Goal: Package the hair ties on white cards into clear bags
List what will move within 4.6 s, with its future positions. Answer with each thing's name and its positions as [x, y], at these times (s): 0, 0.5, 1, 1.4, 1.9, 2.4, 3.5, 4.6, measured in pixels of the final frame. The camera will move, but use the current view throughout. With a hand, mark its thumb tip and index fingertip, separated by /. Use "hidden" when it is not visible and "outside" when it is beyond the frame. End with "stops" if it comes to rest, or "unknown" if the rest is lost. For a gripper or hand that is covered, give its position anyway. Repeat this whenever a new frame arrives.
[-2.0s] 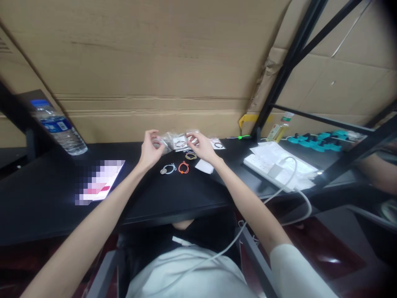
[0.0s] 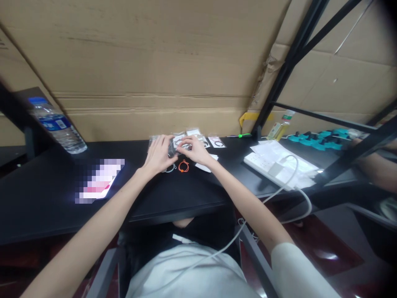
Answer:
white card: [205, 164] [205, 164] [205, 164] [205, 164] [205, 164] [205, 164] [197, 136] [191, 139]
right hand: [178, 148]/[178, 148] [179, 146]/[179, 148] [180, 138]/[174, 147] [176, 144]/[177, 148] [175, 154]/[177, 153] [199, 151]/[203, 146] [203, 132]/[201, 131] [196, 132]/[197, 131]

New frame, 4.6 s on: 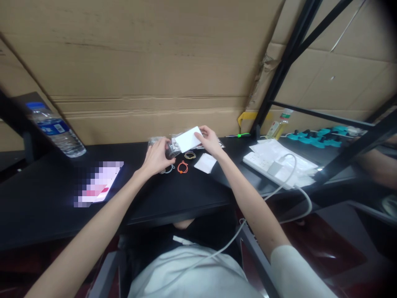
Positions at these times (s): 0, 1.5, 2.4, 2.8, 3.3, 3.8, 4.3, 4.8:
white card: [189, 140] [188, 141] [179, 150] [178, 150] [177, 149] [175, 146] stops
left hand: [174, 158]/[171, 144] [172, 163]/[173, 146] [177, 161]/[175, 144] [177, 159]/[176, 143] [179, 159]/[180, 141] [176, 155]/[176, 138] stops
right hand: [194, 133]/[195, 132] [193, 134]/[194, 132] [181, 149]/[182, 140] [181, 149]/[182, 143] [180, 151]/[183, 143] [183, 143]/[189, 139] [181, 144]/[180, 146] [181, 143]/[179, 149]

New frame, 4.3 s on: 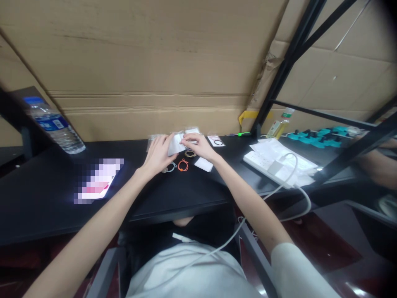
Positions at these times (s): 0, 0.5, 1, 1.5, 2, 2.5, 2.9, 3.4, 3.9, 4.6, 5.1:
beige hair tie: [190, 153] [190, 153] [190, 153] [190, 153] [192, 150] [191, 139] [189, 140] [189, 134] [189, 137] [189, 137] [185, 144]
left hand: [177, 153]/[176, 136] [175, 153]/[176, 138] [178, 154]/[176, 137] [174, 152]/[172, 137] [173, 153]/[171, 136] [172, 153]/[170, 137] [171, 151]/[167, 136] [171, 152]/[168, 137] [177, 157]/[174, 140] stops
right hand: [182, 142]/[181, 144] [182, 141]/[179, 146] [181, 142]/[178, 146] [192, 153]/[190, 151] [192, 145]/[191, 147] [192, 137]/[191, 139] [191, 142]/[190, 144] [191, 134]/[189, 132] [190, 137]/[188, 135] [191, 136]/[189, 135] [186, 141]/[184, 139]

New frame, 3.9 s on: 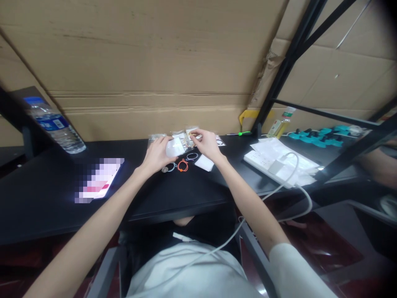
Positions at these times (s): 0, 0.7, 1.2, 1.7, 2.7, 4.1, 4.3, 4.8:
beige hair tie: [189, 137] [189, 137] [185, 143] [184, 145] [185, 144] [181, 144] [181, 144] [178, 146]
left hand: [177, 157]/[174, 140] [177, 156]/[175, 138] [178, 155]/[175, 138] [180, 157]/[177, 139] [180, 157]/[177, 139] [182, 155]/[176, 138] [183, 157]/[175, 138] [187, 159]/[176, 143]
right hand: [191, 136]/[188, 134] [192, 136]/[189, 134] [186, 141]/[184, 139] [186, 143]/[186, 141] [191, 142]/[187, 142] [190, 144]/[187, 144] [190, 144]/[186, 144] [185, 148]/[183, 142]

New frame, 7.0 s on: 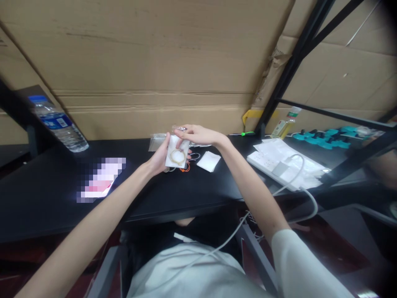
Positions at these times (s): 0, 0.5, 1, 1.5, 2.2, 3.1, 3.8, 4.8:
clear plastic bag: [177, 151] [176, 151] [178, 150] [179, 144] [181, 150] [183, 152] [183, 149] [179, 153]
white card: [177, 152] [176, 152] [178, 151] [179, 144] [181, 150] [183, 152] [183, 149] [179, 154]
left hand: [171, 131]/[190, 142] [170, 131]/[189, 142] [171, 131]/[191, 139] [184, 145]/[186, 141] [182, 142]/[186, 146] [182, 144]/[189, 147] [185, 148]/[185, 145] [178, 138]/[177, 139]
right hand: [174, 132]/[179, 147] [172, 135]/[181, 147] [180, 146]/[181, 145] [183, 140]/[185, 137] [191, 145]/[184, 146] [191, 135]/[181, 146] [190, 141]/[192, 125] [184, 138]/[185, 138]

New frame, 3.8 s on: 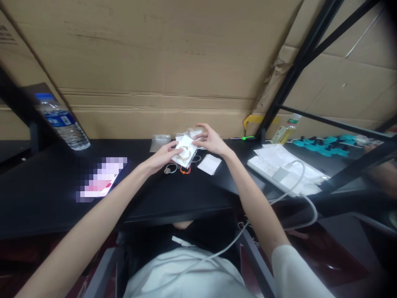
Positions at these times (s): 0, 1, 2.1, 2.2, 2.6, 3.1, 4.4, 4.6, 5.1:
clear plastic bag: [185, 151] [181, 155] [183, 153] [182, 153] [181, 149] [177, 148] [197, 135] stops
white card: [185, 151] [181, 155] [183, 154] [182, 153] [181, 150] [177, 148] [197, 136] stops
beige hair tie: [184, 152] [181, 157] [183, 155] [182, 154] [181, 152] [177, 149] [198, 137] stops
left hand: [187, 150]/[187, 147] [181, 140]/[180, 141] [180, 143]/[171, 138] [179, 143]/[171, 139] [177, 140]/[169, 139] [170, 138]/[169, 138] [162, 149]/[156, 146] [162, 151]/[155, 146] [155, 148]/[155, 143]
right hand: [193, 144]/[194, 128] [186, 140]/[187, 140] [186, 142]/[185, 141] [187, 141]/[185, 141] [194, 139]/[190, 139] [187, 154]/[183, 152] [205, 137]/[204, 135] [204, 137]/[203, 136] [203, 134]/[202, 131]

